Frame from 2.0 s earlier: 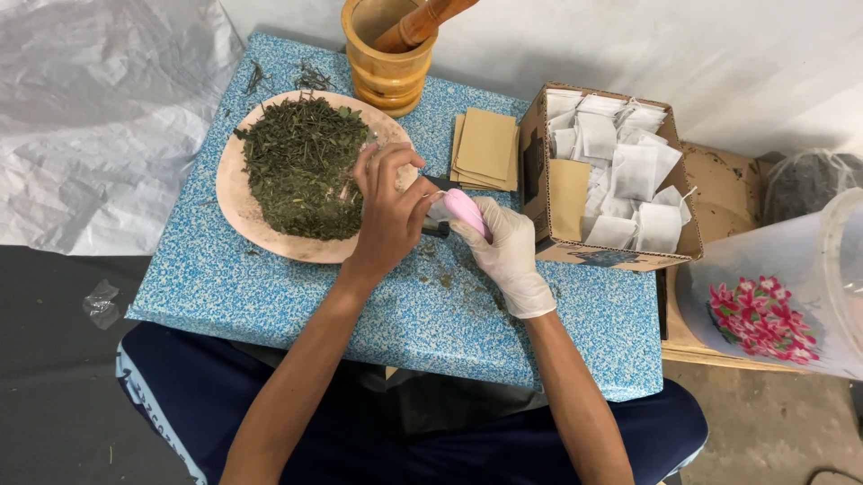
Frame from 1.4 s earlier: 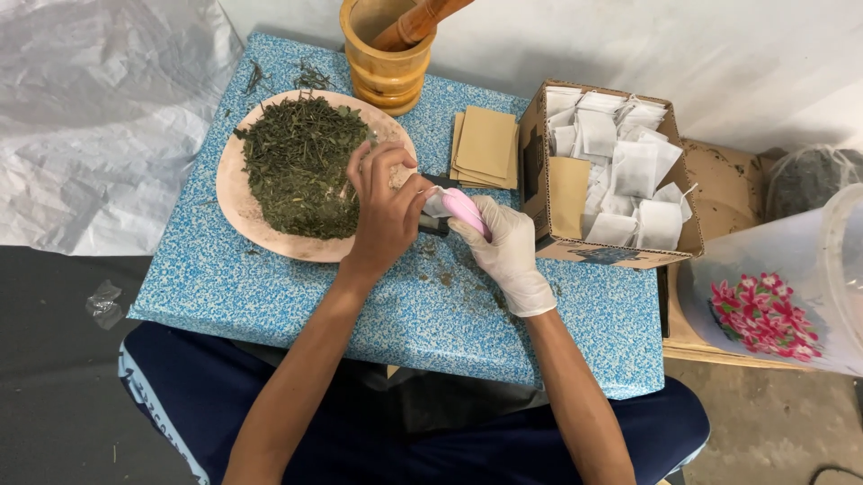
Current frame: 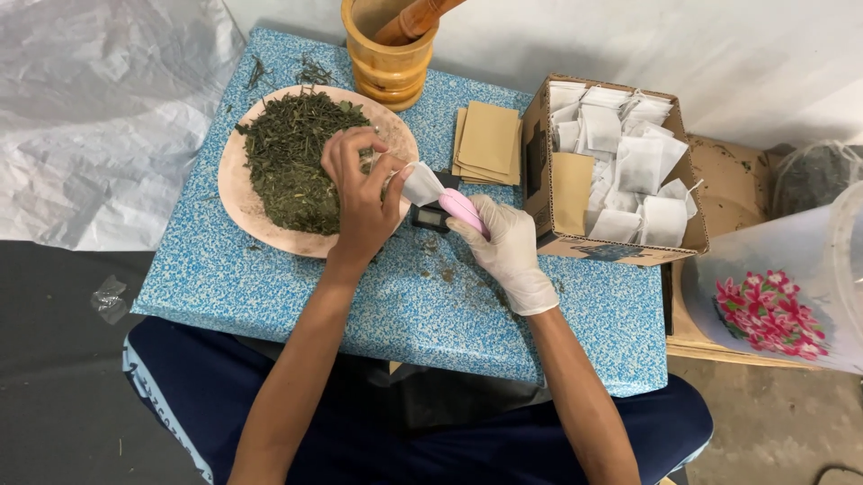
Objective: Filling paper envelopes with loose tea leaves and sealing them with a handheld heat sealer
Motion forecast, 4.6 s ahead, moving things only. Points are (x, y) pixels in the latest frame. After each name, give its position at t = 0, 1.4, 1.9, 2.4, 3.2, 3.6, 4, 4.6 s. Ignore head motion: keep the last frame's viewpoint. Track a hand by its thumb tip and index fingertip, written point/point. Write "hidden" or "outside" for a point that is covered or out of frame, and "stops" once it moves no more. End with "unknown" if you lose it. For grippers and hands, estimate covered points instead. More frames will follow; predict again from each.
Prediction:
right hand: (445, 221)/(461, 213) (443, 223)/(474, 173) (443, 228)/(475, 169) (440, 234)/(476, 165) (449, 227)/(487, 163) (447, 227)/(481, 162) (445, 228)/(474, 163) (445, 223)/(470, 172)

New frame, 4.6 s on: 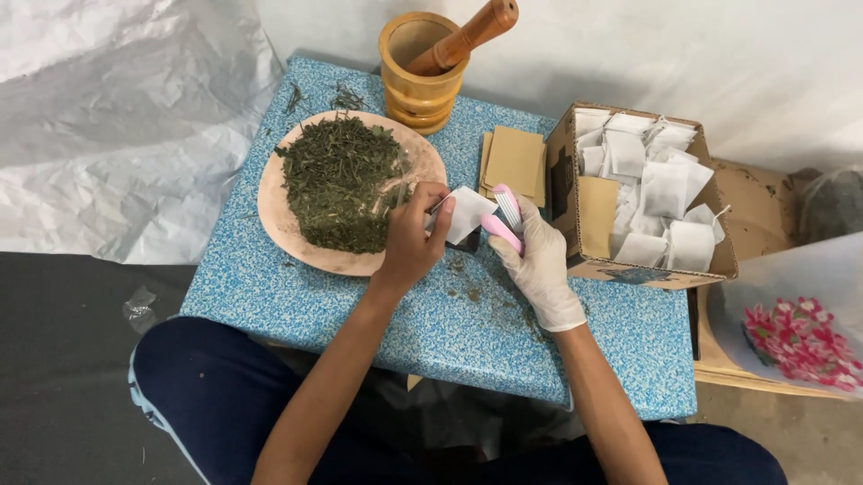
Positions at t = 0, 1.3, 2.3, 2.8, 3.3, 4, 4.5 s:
pink handheld heat sealer: (506, 221) (489, 217) (488, 221) stops
left hand: (451, 196)/(453, 200) (467, 206)/(468, 208) (469, 205)/(466, 215) (468, 203)/(461, 213) (467, 202)/(460, 211) (462, 199)/(456, 207) (458, 195)/(452, 203)
right hand: (482, 243)/(506, 193) (465, 232)/(481, 219) (465, 232)/(483, 222) (470, 231)/(486, 228) (473, 229)/(488, 230) stops

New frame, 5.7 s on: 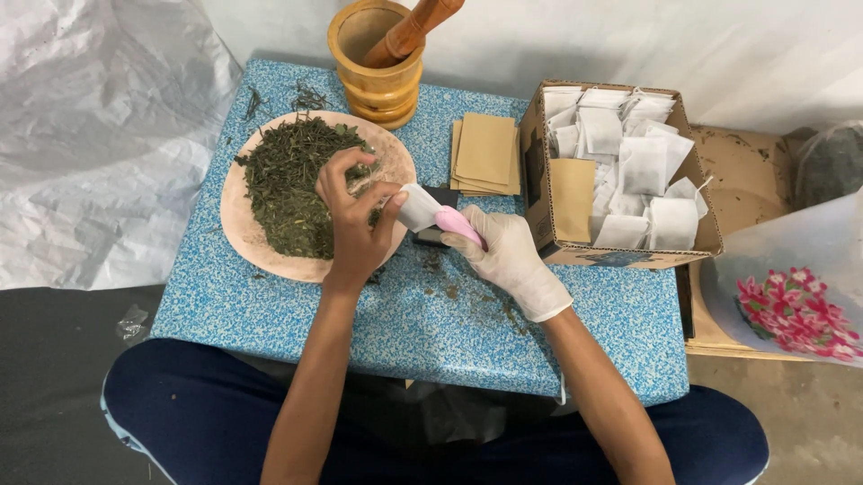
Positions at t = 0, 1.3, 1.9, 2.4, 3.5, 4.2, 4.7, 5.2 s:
pink handheld heat sealer: (457, 225) (478, 217) (482, 215) (478, 217) (463, 225) (453, 228) stops
white tea bag with string: (418, 207) (447, 236) (448, 232) (444, 232) (436, 237) (430, 239) (431, 239) (432, 232)
left hand: (406, 189)/(401, 200) (444, 211)/(443, 211) (441, 213)/(441, 214) (438, 211)/(438, 211) (441, 218)/(439, 213) (438, 215)/(438, 213) (438, 226)/(439, 212) (434, 211)/(437, 206)
right hand: (442, 238)/(461, 234) (450, 227)/(463, 215) (457, 225)/(466, 216) (455, 225)/(468, 215) (450, 243)/(462, 222) (446, 247)/(459, 224) (448, 250)/(460, 228) (448, 242)/(462, 222)

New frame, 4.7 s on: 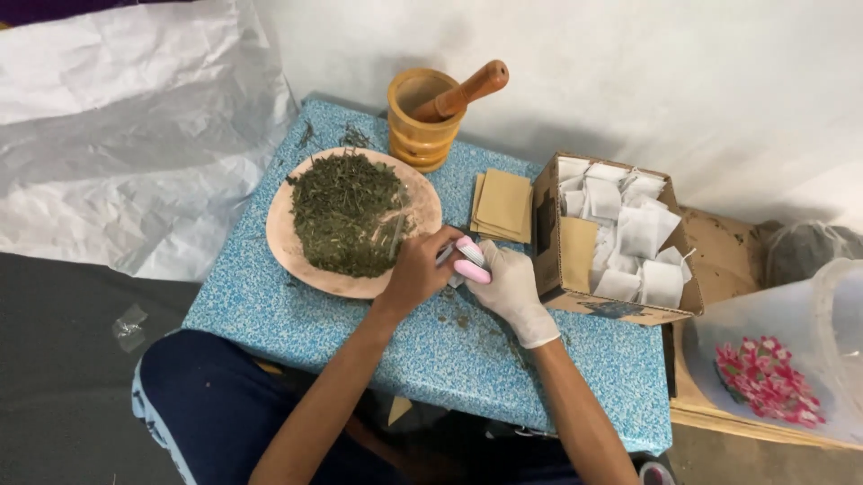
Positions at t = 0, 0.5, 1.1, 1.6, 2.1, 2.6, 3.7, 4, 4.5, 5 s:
pink handheld heat sealer: (472, 261) (475, 262) (499, 240) (475, 249) stops
white tea bag with string: (454, 264) (457, 257) (458, 244) (465, 244) (455, 248) stops
left hand: (461, 254)/(465, 242) (461, 240)/(464, 237) (458, 235)/(459, 236) (458, 235)/(461, 242) (459, 234)/(463, 241) (468, 241)/(472, 230) (460, 233)/(464, 242) stops
right hand: (464, 278)/(478, 260) (466, 271)/(481, 254) (463, 257)/(495, 218) (448, 270)/(472, 224) (455, 260)/(470, 237) (457, 263)/(470, 243) (459, 260)/(476, 249) (460, 258)/(475, 251) stops

